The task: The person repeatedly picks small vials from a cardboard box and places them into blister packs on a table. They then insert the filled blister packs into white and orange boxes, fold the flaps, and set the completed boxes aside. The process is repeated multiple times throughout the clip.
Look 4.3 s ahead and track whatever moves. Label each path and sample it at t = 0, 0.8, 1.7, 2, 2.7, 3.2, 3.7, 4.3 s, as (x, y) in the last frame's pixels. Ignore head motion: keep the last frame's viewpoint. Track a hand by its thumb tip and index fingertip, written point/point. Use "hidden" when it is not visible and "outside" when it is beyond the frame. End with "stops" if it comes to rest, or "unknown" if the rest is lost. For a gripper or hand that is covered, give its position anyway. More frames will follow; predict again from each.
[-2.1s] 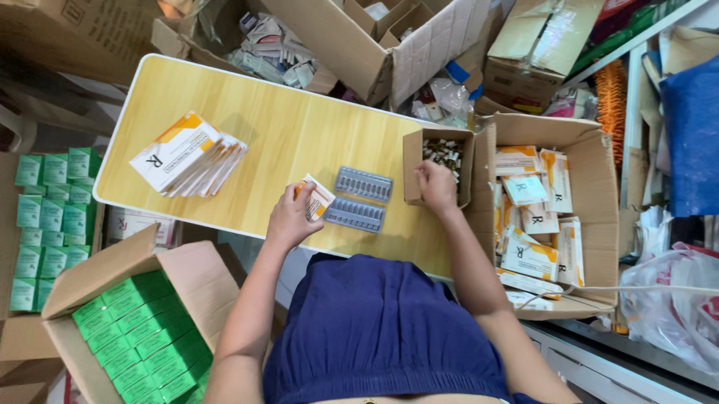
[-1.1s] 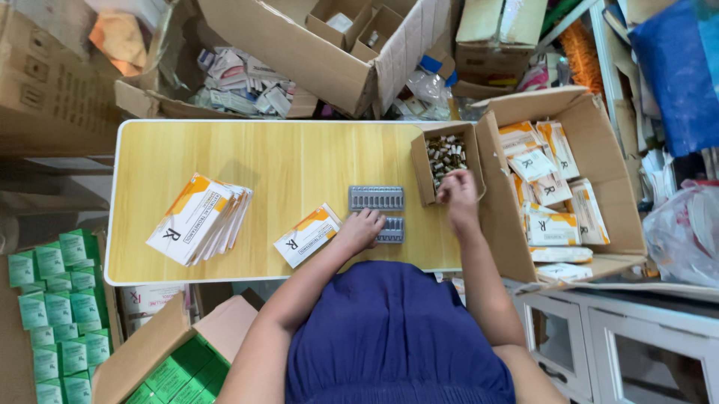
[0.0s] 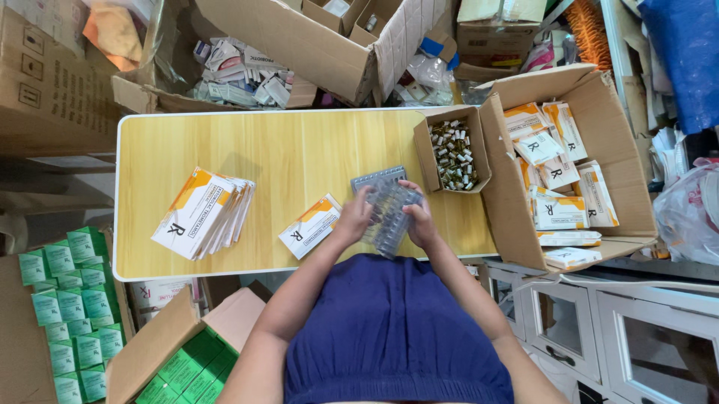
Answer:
clear plastic blister tray: (388, 211) (367, 193) (379, 201) (382, 202) (386, 194) (342, 193) (350, 196) (371, 190)
stack of clear blister trays: (389, 229) (412, 225) stops
left hand: (371, 204)/(373, 188) (360, 191)/(362, 174) (375, 198)/(385, 183) (378, 199)/(385, 184) (384, 204)/(382, 180) (322, 178)/(345, 171) (333, 181)/(355, 182) (337, 186)/(353, 180)
right hand: (407, 209)/(402, 184) (379, 196)/(379, 190) (384, 194)/(387, 192) (386, 194)/(389, 194) (396, 193)/(399, 195) (406, 207)/(413, 200) (393, 190)/(397, 181) (405, 166)/(403, 168)

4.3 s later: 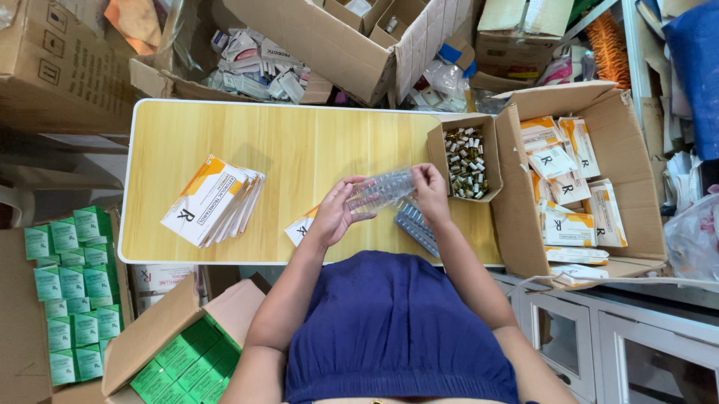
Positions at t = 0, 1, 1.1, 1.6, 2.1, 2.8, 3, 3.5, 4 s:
clear plastic blister tray: (380, 191) (400, 186) (402, 183) (415, 176) (412, 190) (422, 185) (426, 184) (424, 181) (421, 180)
small amber vial: hidden (398, 195) (396, 199) (394, 202) (389, 212) (402, 209) (407, 207) (400, 197) (395, 193)
small amber vial: hidden hidden hidden hidden hidden (471, 159) (453, 181) (417, 197) (400, 190)
left hand: (347, 184)/(362, 179) (367, 184)/(386, 175) (368, 183)/(388, 171) (374, 184)/(392, 171) (383, 196)/(390, 186) (396, 193)/(404, 181) (400, 190)/(408, 177) (412, 198)/(404, 175) (407, 200)/(402, 178)
right hand: (415, 170)/(413, 172) (400, 198)/(403, 195) (394, 204)/(398, 200) (394, 218)/(392, 205) (468, 160)/(466, 162) (471, 158)/(476, 158) (454, 183)/(455, 178) (431, 212)/(427, 202) (457, 166)/(458, 161)

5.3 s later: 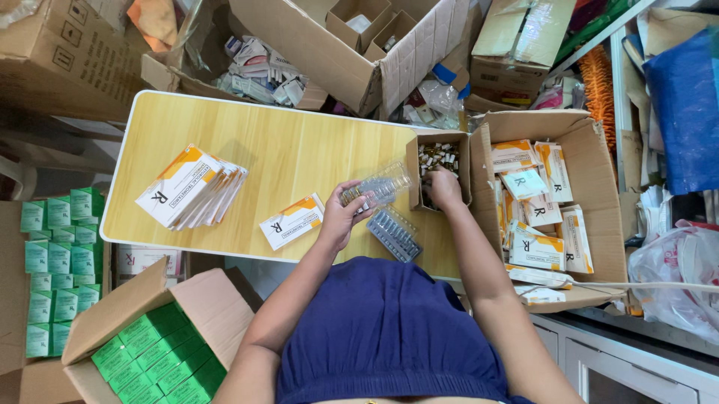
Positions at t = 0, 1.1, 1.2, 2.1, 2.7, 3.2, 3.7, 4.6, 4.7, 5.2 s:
clear plastic blister tray: (376, 187) (373, 193) (372, 192) (375, 199) (363, 192) stops
small amber vial: (347, 198) (343, 195) (343, 194) (344, 198) (335, 187) (349, 175) stops
small amber vial: (353, 195) (349, 194) (349, 193) (351, 198) (342, 189) (352, 180) stops
small amber vial: hidden (431, 179) (428, 168) (358, 198) (349, 190) (356, 186) stops
small amber vial: hidden hidden hidden (424, 171) (413, 176) (361, 192) stops
small amber vial: hidden hidden hidden hidden hidden hidden hidden (411, 181) (385, 198) (360, 199)
right hand: (425, 188)/(425, 180) (430, 182)/(432, 179) (433, 171)/(434, 169) (428, 173)/(425, 169) (422, 173)/(422, 170) (375, 197)/(373, 186) (430, 196)/(422, 189) (423, 189)/(421, 184) (398, 201)/(395, 196) (432, 177)/(428, 173)

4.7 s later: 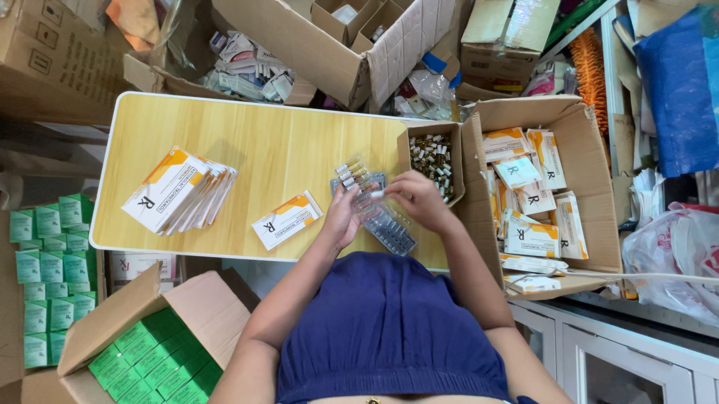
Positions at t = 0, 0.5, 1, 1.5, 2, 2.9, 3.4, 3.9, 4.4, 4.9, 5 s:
small amber vial: (379, 193) (354, 194) (356, 195) (361, 191) (356, 192) (361, 193) (355, 193) (359, 193) stops
small amber vial: hidden hidden (425, 168) (365, 197) (359, 197) (364, 198) (358, 198) (362, 198) stops
small amber vial: hidden hidden hidden hidden (433, 178) (372, 202) (362, 204) (365, 204) stops
small amber vial: hidden hidden hidden hidden hidden hidden hidden (424, 182) (381, 201) (380, 208) (378, 208)
left hand: (356, 188)/(357, 176) (359, 198)/(356, 181) (359, 196)/(357, 180) (360, 192)/(360, 174) (367, 204)/(357, 178) (367, 197)/(361, 177) (368, 208)/(354, 174) (369, 204)/(358, 175) (375, 207)/(358, 173) (380, 214)/(357, 173) (378, 213)/(355, 172)
right hand: (392, 196)/(389, 191) (426, 170)/(422, 166) (424, 178)/(426, 175) (369, 213)/(361, 202) (434, 184)/(428, 180) (389, 195)/(387, 191) (426, 181)/(424, 174) (422, 184)/(423, 183) (396, 202)/(386, 198) (395, 210)/(389, 204) (397, 209)/(391, 199)

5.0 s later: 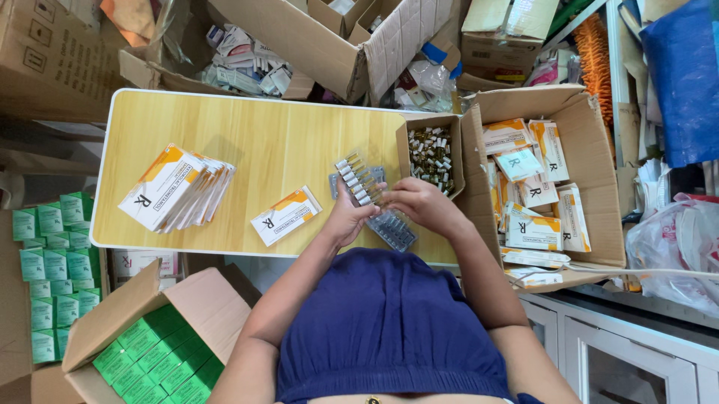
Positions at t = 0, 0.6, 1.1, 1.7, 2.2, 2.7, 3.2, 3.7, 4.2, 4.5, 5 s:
white and orange medicine box: (285, 215) (285, 215) (285, 215) (285, 215) (285, 215) (290, 201) (286, 237) (285, 241) (289, 254) (279, 260) (259, 243)
clear plastic blister tray: (363, 184) (361, 184) (364, 183) (364, 180) (395, 180) (355, 213) (319, 219) (305, 224) (312, 222) (315, 220) (310, 225)
small amber vial: (345, 163) (342, 161) (345, 160) (344, 158) (380, 155) hidden hidden hidden hidden hidden hidden
small amber vial: (348, 168) (345, 166) (349, 165) (347, 163) (383, 161) hidden hidden hidden hidden hidden hidden
small amber vial: (352, 175) (348, 173) (352, 171) (350, 169) (386, 167) hidden hidden hidden hidden hidden hidden
small amber vial: (356, 181) (353, 179) (356, 177) (354, 176) (390, 173) hidden hidden hidden hidden hidden hidden
small amber vial: (359, 187) (357, 185) (361, 183) (358, 181) (393, 180) hidden hidden hidden hidden hidden hidden
small amber vial: (364, 193) (360, 191) (365, 190) (362, 188) (396, 185) hidden hidden hidden hidden hidden hidden
small amber vial: (367, 200) (365, 197) (369, 196) (367, 195) (399, 192) hidden hidden hidden hidden hidden hidden
small amber vial: (375, 203) (369, 202) (373, 202) (370, 200) (403, 197) hidden hidden hidden hidden hidden hidden
small amber vial: hidden (419, 175) (381, 210) (376, 206) (406, 204) hidden hidden hidden hidden hidden hidden
left hand: (376, 208)/(352, 167) (369, 208)/(349, 166) (375, 205)/(350, 163) (378, 211)/(345, 164) (334, 219)/(321, 176) (297, 222)/(295, 190) (304, 247)/(287, 236) (306, 251)/(319, 226) (316, 266)/(338, 234) (307, 267)/(328, 230) (286, 252)/(298, 226)
right hand: (395, 204)/(388, 194) (414, 183)/(417, 179) (391, 211)/(383, 204) (390, 197)/(388, 190) (415, 191)/(411, 190) (373, 215)/(370, 213) (330, 228)/(329, 206) (328, 242)/(323, 233) (340, 242)/(333, 242) (338, 238)/(332, 237) (317, 222)/(303, 213)

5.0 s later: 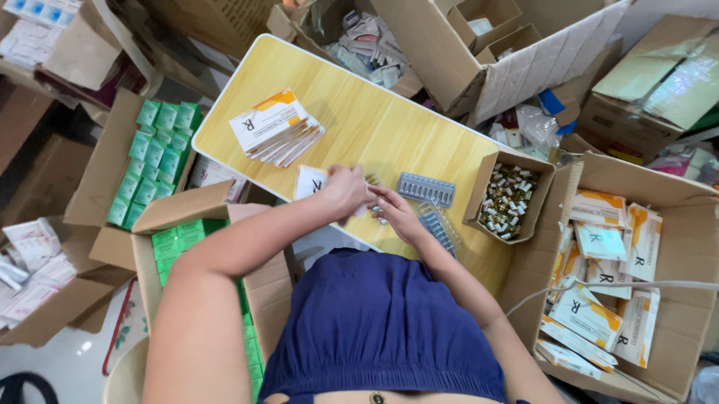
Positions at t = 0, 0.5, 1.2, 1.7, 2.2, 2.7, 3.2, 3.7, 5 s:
white and orange medicine box: (331, 190) (331, 177) (333, 181) (328, 195) (341, 205) (367, 170) (314, 168) (321, 178) (345, 174)
left hand: (342, 216)/(362, 198) (342, 204)/(371, 191) (337, 206)/(372, 187) (343, 219)/(363, 196) (362, 235)/(377, 217) (369, 182)/(323, 125) (346, 165)/(318, 140) (288, 160)/(304, 144) (335, 152)/(320, 133)
right hand: (380, 202)/(370, 190) (374, 187)/(370, 185) (368, 191)/(379, 183) (361, 200)/(354, 187) (362, 227)/(354, 207) (385, 193)/(364, 173) (395, 181)/(388, 172) (369, 198)/(367, 193) (373, 195)/(371, 176)

